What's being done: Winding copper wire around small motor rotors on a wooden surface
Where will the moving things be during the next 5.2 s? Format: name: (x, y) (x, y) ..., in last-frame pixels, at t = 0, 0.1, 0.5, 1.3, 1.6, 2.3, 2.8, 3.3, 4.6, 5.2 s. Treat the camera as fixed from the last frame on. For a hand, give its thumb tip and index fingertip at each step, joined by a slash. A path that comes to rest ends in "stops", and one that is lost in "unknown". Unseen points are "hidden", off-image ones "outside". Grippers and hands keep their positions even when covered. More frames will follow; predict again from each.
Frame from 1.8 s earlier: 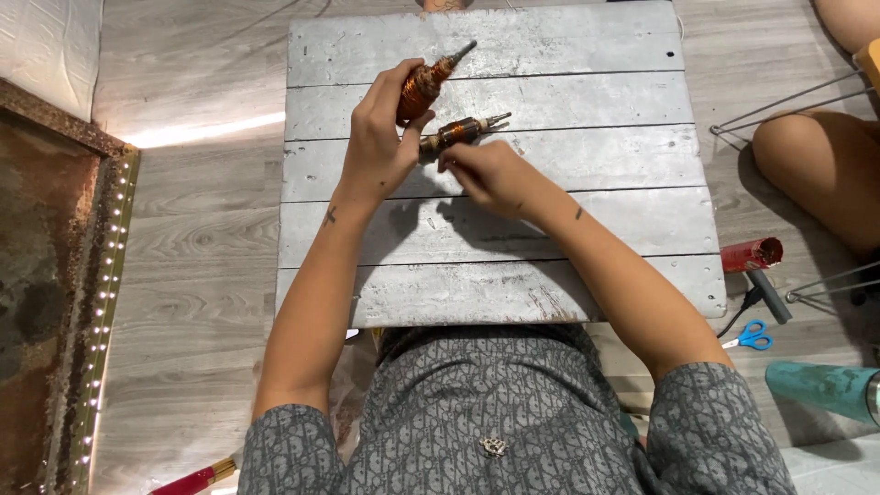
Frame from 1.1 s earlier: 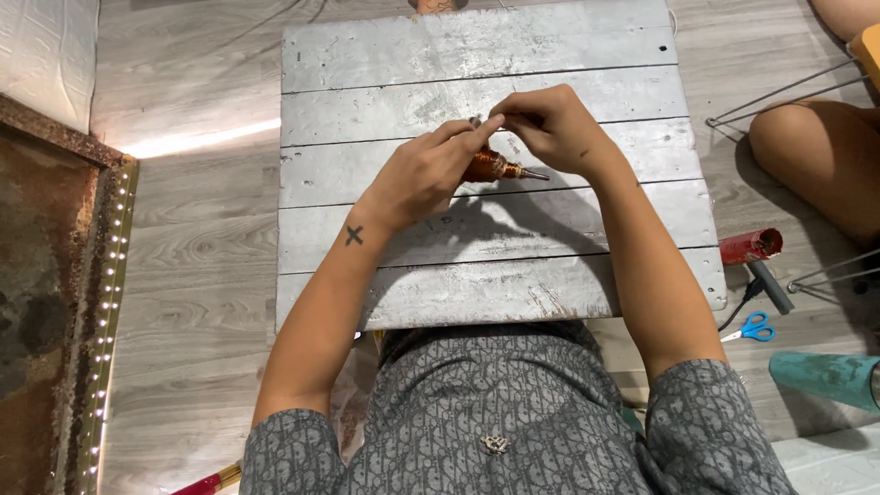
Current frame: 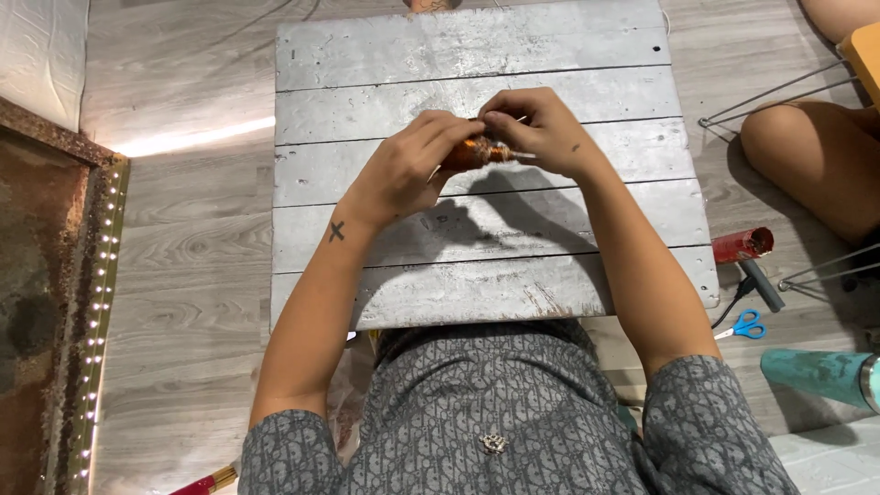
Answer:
large copper-wound motor rotor: (465, 154) (453, 135) (412, 93) (463, 161) (461, 163) (407, 89) (405, 88) (359, 71) (357, 74) (418, 103)
small dark motor rotor with copper band: (460, 130) (460, 130) (460, 130) (460, 130) (460, 130) (462, 129) (457, 131) (515, 96) (570, 91) (570, 91)
left hand: (462, 160)/(482, 124) (459, 147)/(465, 109) (411, 120)/(404, 68) (447, 155)/(468, 138) (440, 166)/(459, 138) (413, 115)/(409, 59) (417, 111)/(407, 58) (384, 89)/(353, 36) (387, 92)/(358, 37) (422, 132)/(416, 74)
right hand: (486, 120)/(480, 129) (485, 129)/(469, 131) (450, 175)/(440, 177) (487, 123)/(478, 127) (477, 132)/(476, 125) (461, 139)/(445, 138) (456, 147)/(441, 110) (516, 113)/(501, 70) (500, 104)/(505, 38) (451, 170)/(442, 170)

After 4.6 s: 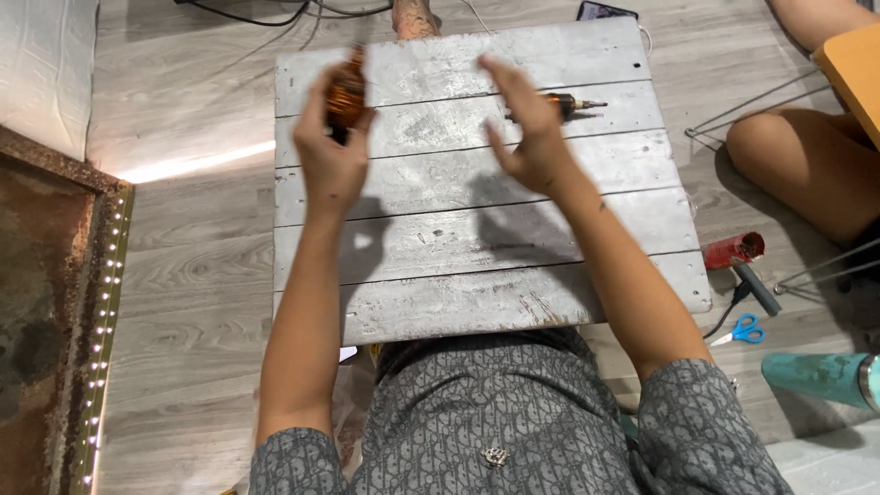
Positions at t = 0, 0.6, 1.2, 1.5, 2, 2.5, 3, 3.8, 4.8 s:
large copper-wound motor rotor: (346, 96) (406, 120) (444, 166) (465, 178) (421, 141) (420, 130) (454, 178) (405, 122) (304, 94)
small dark motor rotor with copper band: (555, 106) (555, 106) (555, 106) (555, 106) (555, 106) (555, 106) (555, 106) (512, 94) (527, 101)
left hand: (376, 111)/(346, 61) (412, 148)/(402, 94) (436, 167)/(436, 143) (463, 177)/(456, 165) (415, 146)/(409, 128) (430, 144)/(411, 123) (436, 177)/(449, 158) (421, 148)/(412, 98) (330, 94)/(304, 72)
right hand: (485, 118)/(485, 57) (441, 183)/(432, 184) (474, 136)/(463, 148) (498, 119)/(480, 128) (457, 153)/(443, 159) (462, 171)/(449, 168) (471, 138)/(464, 149) (519, 111)/(506, 64) (546, 116)/(524, 83)

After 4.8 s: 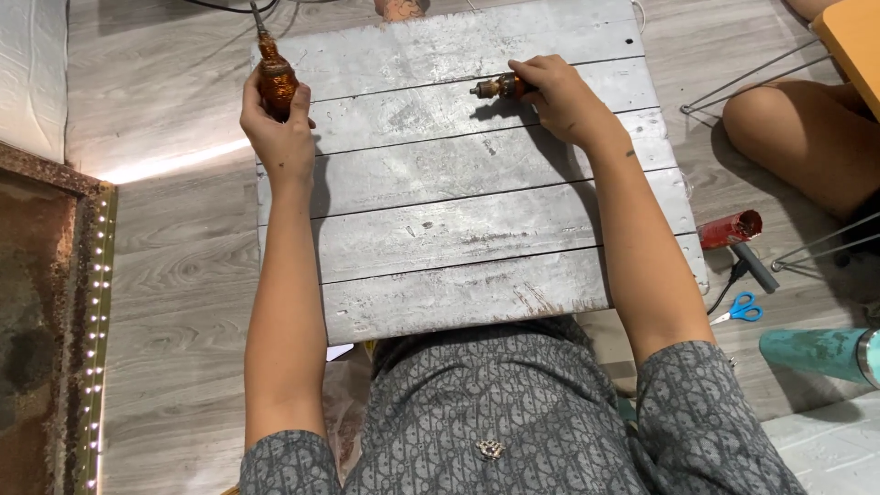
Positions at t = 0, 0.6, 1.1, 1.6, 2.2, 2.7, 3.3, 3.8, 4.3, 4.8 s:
large copper-wound motor rotor: (278, 85) (269, 82) (274, 84) (214, 87) (336, 90) (409, 121) (448, 151) (442, 142) (465, 161) (409, 113)
small dark motor rotor with copper band: (512, 85) (528, 53) (543, 41) (571, 54) (561, 65) stops
left hand: (306, 84)/(276, 62) (298, 83)/(260, 53) (302, 84)/(268, 57) (241, 78)/(201, 65) (367, 108)/(336, 59) (420, 152)/(415, 100) (431, 157)/(442, 121) (445, 140)/(443, 107) (462, 149)/(468, 109) (402, 139)/(407, 87)
right hand: (533, 100)/(509, 65) (537, 74)/(533, 33) (543, 53)/(531, 37) (583, 72)/(573, 36) (534, 64)/outside (444, 151)/(419, 139) (467, 128)/(453, 133) (466, 149)/(453, 150) (484, 110)/(478, 111) (450, 150)/(443, 148)

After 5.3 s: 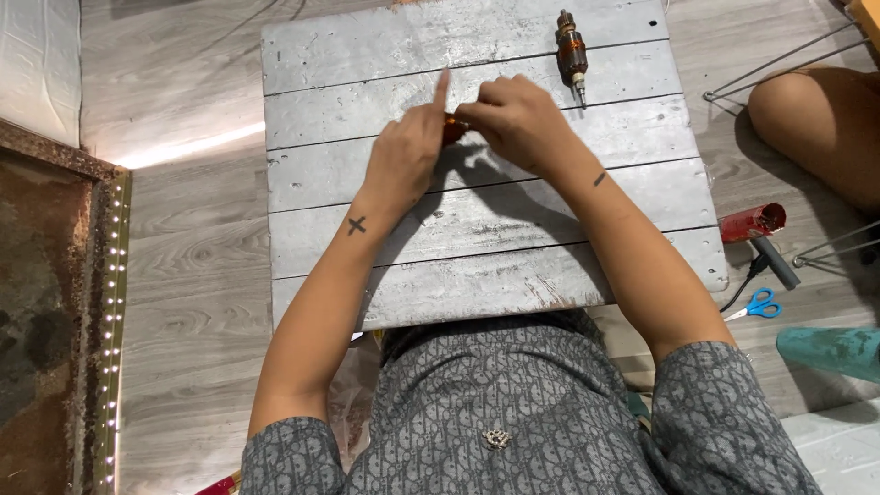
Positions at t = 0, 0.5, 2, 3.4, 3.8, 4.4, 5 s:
large copper-wound motor rotor: (451, 128) (462, 139) (235, 80) (213, 98) (221, 91) (395, 103) (435, 136)
small dark motor rotor with copper band: (572, 54) (572, 54) (587, 61) (635, 47) (625, 61) (614, 76) (614, 76)
left hand: (444, 125)/(442, 73) (468, 145)/(472, 116) (259, 70)/(239, 60) (228, 88)/(228, 84) (249, 92)/(208, 72) (413, 126)/(406, 72) (421, 158)/(432, 91)
right hand: (464, 114)/(461, 116) (519, 89)/(502, 76) (596, 76)/(586, 50) (637, 47)/(623, 10) (623, 80)/(636, 39) (458, 117)/(458, 77) (462, 138)/(456, 138)

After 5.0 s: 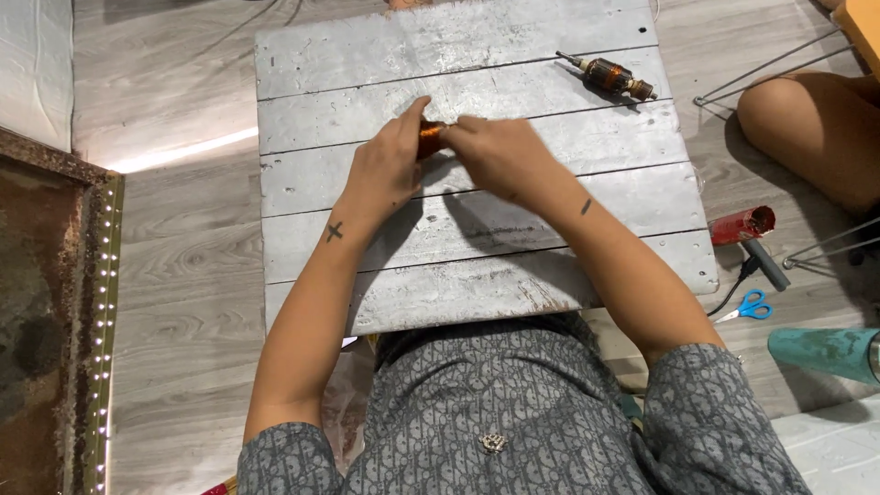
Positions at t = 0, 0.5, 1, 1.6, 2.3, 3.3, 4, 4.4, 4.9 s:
large copper-wound motor rotor: (429, 138) (426, 121) (452, 160) (454, 158) (447, 148) (447, 158) (323, 75) (294, 74) (352, 91)
left hand: (415, 160)/(426, 93) (430, 126)/(428, 83) (453, 158)/(452, 123) (451, 150)/(448, 137) (442, 141)/(439, 131) (450, 160)/(454, 132) (353, 86)/(319, 43) (323, 72)/(293, 47) (371, 107)/(349, 61)
right hand: (457, 139)/(450, 140) (455, 161)/(445, 166) (477, 118)/(466, 119) (477, 119)/(467, 122) (472, 102)/(463, 107) (467, 127)/(462, 130) (451, 128)/(454, 145) (450, 150)/(448, 155) (446, 133)/(452, 56)

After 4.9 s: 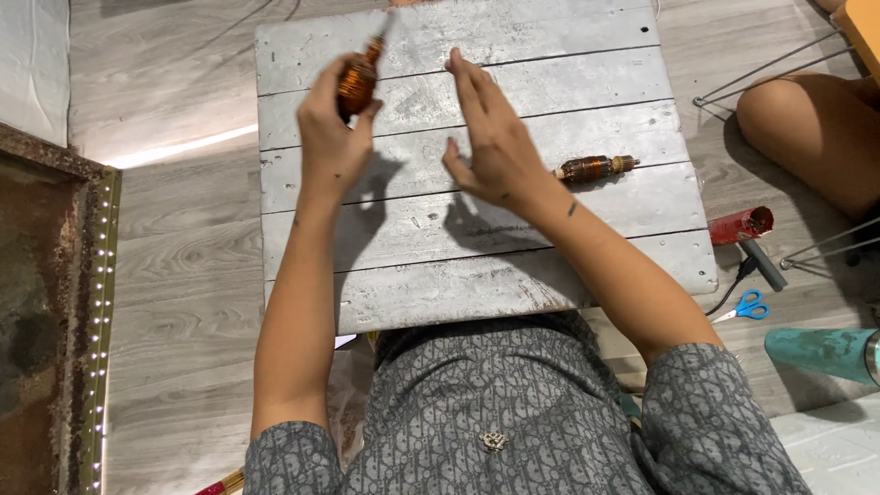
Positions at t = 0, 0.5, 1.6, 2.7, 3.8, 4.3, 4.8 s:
large copper-wound motor rotor: (356, 85) (380, 93) (419, 106) (415, 110) (458, 137) (470, 156) (402, 93)
left hand: (376, 103)/(354, 55) (389, 118)/(378, 67) (417, 131)/(417, 77) (406, 133)/(412, 87) (439, 132)/(471, 93) (470, 162)/(491, 136) (421, 116)/(404, 63)
right hand: (451, 130)/(460, 52) (446, 149)/(450, 155) (453, 162)/(453, 164) (448, 154)/(446, 153) (477, 150)/(477, 154) (489, 127)/(482, 127) (475, 114)/(462, 131)

